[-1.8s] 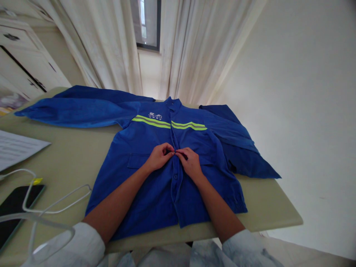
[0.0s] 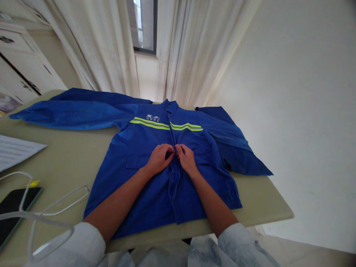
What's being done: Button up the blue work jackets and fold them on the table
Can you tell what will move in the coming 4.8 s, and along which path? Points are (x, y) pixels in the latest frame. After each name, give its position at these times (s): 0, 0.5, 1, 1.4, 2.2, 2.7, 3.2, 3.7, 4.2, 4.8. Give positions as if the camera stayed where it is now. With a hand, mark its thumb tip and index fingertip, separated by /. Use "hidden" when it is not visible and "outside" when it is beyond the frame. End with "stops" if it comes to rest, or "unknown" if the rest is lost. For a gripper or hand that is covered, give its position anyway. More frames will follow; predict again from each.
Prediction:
left hand: (172, 154)/(174, 151) (169, 146)/(170, 144) (170, 138)/(171, 139) (171, 140)/(171, 140) (172, 136)/(173, 136) stops
right hand: (177, 145)/(174, 149) (177, 142)/(174, 135) (174, 140)/(174, 138) stops

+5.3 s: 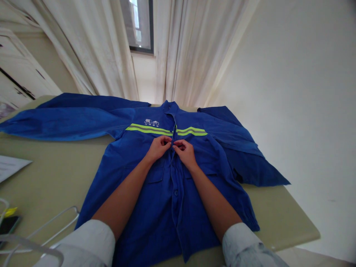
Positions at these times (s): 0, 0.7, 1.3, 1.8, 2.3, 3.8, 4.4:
right hand: (173, 145)/(173, 144) (172, 147)/(173, 144) (173, 147)/(173, 146) (171, 149)/(170, 145) (172, 149)/(169, 145) (173, 146)/(172, 144) (178, 134)/(177, 131)

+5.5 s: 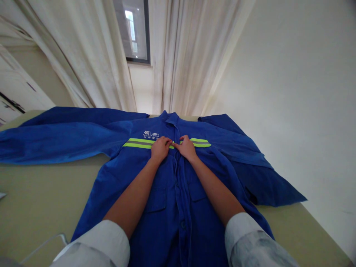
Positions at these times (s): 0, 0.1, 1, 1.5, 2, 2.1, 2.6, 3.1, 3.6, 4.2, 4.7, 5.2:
left hand: (171, 141)/(172, 143) (170, 141)/(172, 142) (172, 144)/(173, 141) (171, 141)/(172, 141) (171, 142)/(176, 136) (171, 141)/(175, 137) (171, 142)/(174, 138) stops
right hand: (174, 143)/(180, 139) (174, 143)/(180, 140) (178, 142)/(179, 139) (174, 143)/(175, 140) (173, 143)/(176, 140) (173, 143)/(176, 141) (172, 144)/(176, 144) (175, 143)/(173, 141) stops

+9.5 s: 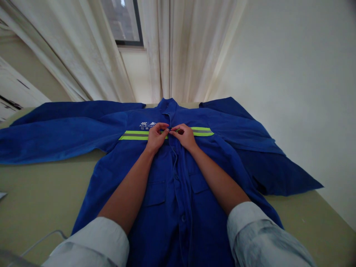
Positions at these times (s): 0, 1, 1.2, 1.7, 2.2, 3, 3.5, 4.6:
right hand: (169, 131)/(171, 131) (170, 133)/(168, 132) (170, 133)/(169, 133) (171, 134)/(168, 132) (171, 133)/(168, 133) (170, 134)/(170, 132) (170, 134)/(170, 136) (177, 128)/(171, 125)

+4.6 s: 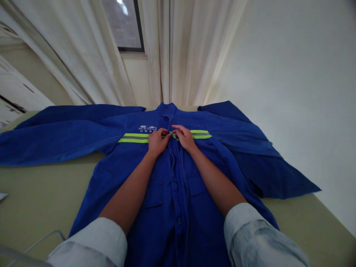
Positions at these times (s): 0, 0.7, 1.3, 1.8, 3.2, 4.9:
blue work jacket with reflective stripes: (173, 161) (169, 159) (173, 165) (169, 179) (169, 166) (168, 164)
left hand: (170, 134)/(168, 133) (165, 136)/(167, 129) (180, 204)/(178, 187) outside/(190, 249) (59, 107)/(60, 102) (116, 149)/(126, 136)
right hand: (176, 131)/(170, 128) (172, 136)/(168, 132) (175, 136)/(174, 133) (184, 233)/(170, 223) (166, 169)/(172, 152) unknown

